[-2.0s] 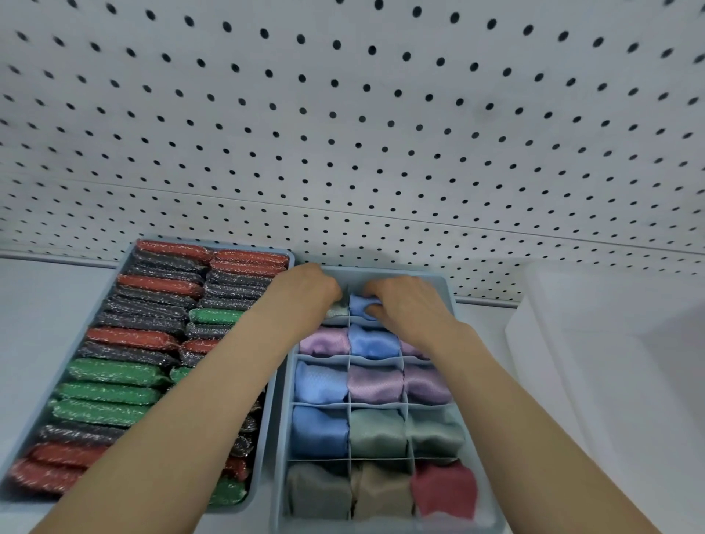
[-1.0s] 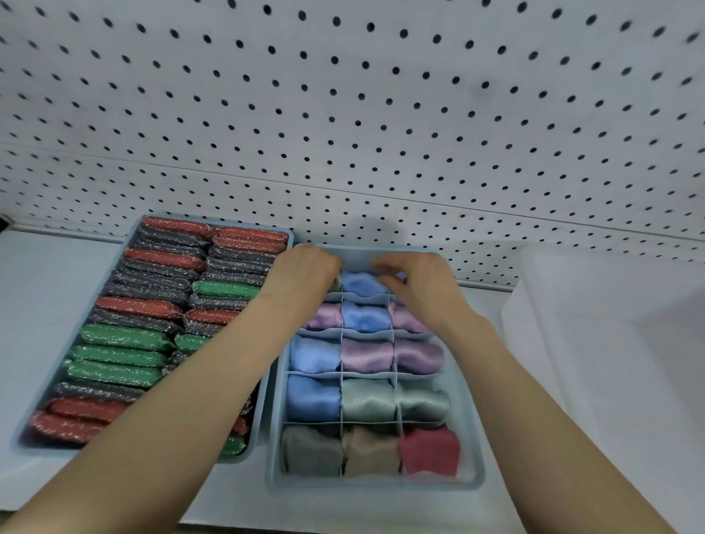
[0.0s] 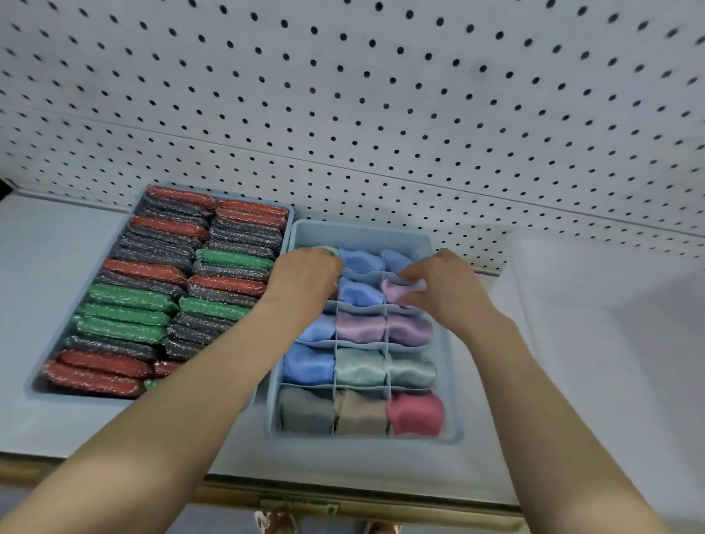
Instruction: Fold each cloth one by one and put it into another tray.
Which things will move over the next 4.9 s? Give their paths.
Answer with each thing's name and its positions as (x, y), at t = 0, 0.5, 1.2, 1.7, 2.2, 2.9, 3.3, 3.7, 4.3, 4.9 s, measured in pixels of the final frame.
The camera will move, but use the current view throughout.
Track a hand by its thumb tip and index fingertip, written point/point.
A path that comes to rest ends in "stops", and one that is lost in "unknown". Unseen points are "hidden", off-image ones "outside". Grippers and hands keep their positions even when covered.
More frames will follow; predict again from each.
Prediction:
left hand: (327, 272)/(331, 265) (364, 286)/(368, 282) (366, 255)/(362, 253) (369, 260)/(367, 249) (358, 316)/(362, 316) (317, 310)/(328, 301) (316, 347)/(317, 337) (304, 340)/(322, 340) (351, 353)/(366, 343) (356, 400)/(362, 391)
right hand: (405, 293)/(404, 283) (406, 293)/(396, 291) (410, 259)/(395, 256) (414, 266)/(403, 256) (421, 340)/(410, 342) (359, 364)/(350, 345) (353, 362)/(347, 342) (369, 351)/(356, 344) (412, 364)/(398, 352) (388, 404)/(398, 402)

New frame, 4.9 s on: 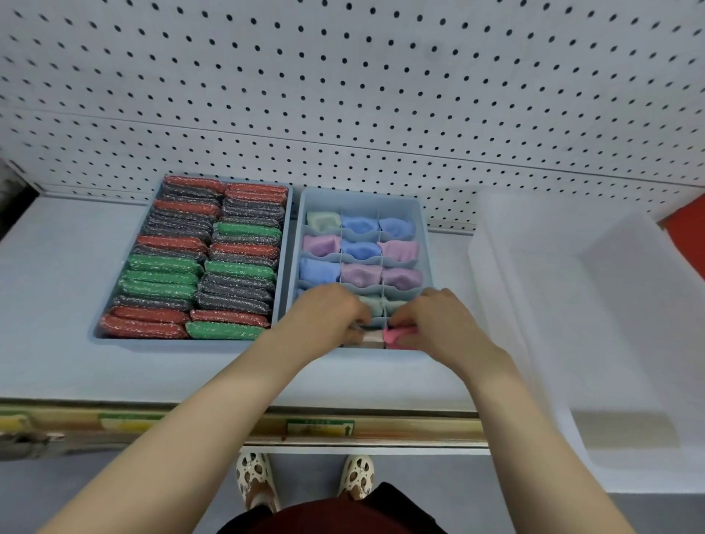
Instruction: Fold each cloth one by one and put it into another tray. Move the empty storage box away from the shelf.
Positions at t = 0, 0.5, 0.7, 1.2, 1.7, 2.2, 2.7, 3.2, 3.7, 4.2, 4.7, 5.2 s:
white plastic storage box: (589, 325) (589, 325) (589, 325) (589, 325) (589, 325) (589, 325) (589, 325) (589, 325) (589, 325) (537, 326) (472, 474) outside
left hand: (360, 333)/(364, 327) (316, 331)/(320, 333) (293, 317)/(317, 320) (226, 277)/(218, 239) (193, 281)/(188, 248) (217, 232)/(215, 204) (284, 276)/(285, 243) (284, 279)/(279, 251) (474, 278)/(459, 245) (547, 397)/(535, 371) outside outside
right hand: (386, 334)/(394, 333) (350, 332)/(359, 332) (340, 333)/(344, 337) (287, 279)/(286, 254) (213, 292)/(241, 253) (230, 232)/(256, 205) (402, 268)/(430, 242) (410, 288)/(426, 252) (630, 265)/(660, 231) (701, 349)/outside (685, 523)/(679, 474) outside

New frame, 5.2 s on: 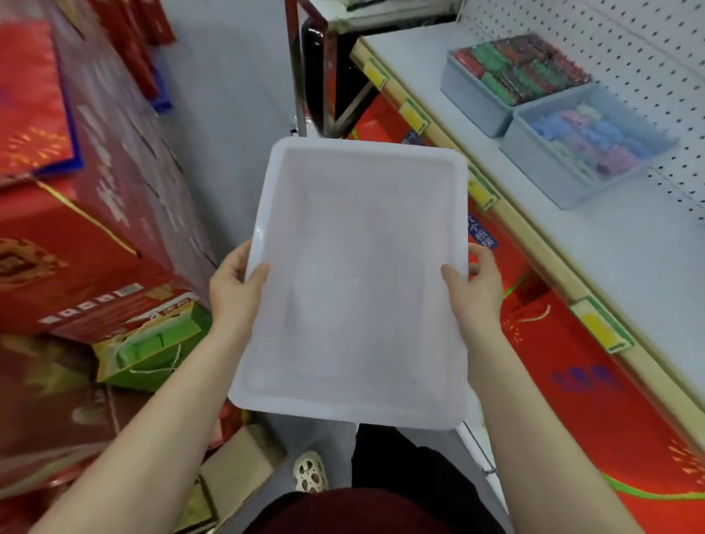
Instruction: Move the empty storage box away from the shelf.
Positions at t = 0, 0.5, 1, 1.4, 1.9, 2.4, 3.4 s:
white plastic storage box: (358, 284) (306, 203) (251, 121) (207, 51) outside outside outside
left hand: (263, 267)/(256, 241) (228, 185)/(213, 172) (166, 82)/(152, 74) (128, 2)/outside outside outside outside
right hand: (447, 270)/(459, 248) (373, 149)/(375, 132) (287, 47)/(288, 37) outside outside outside outside

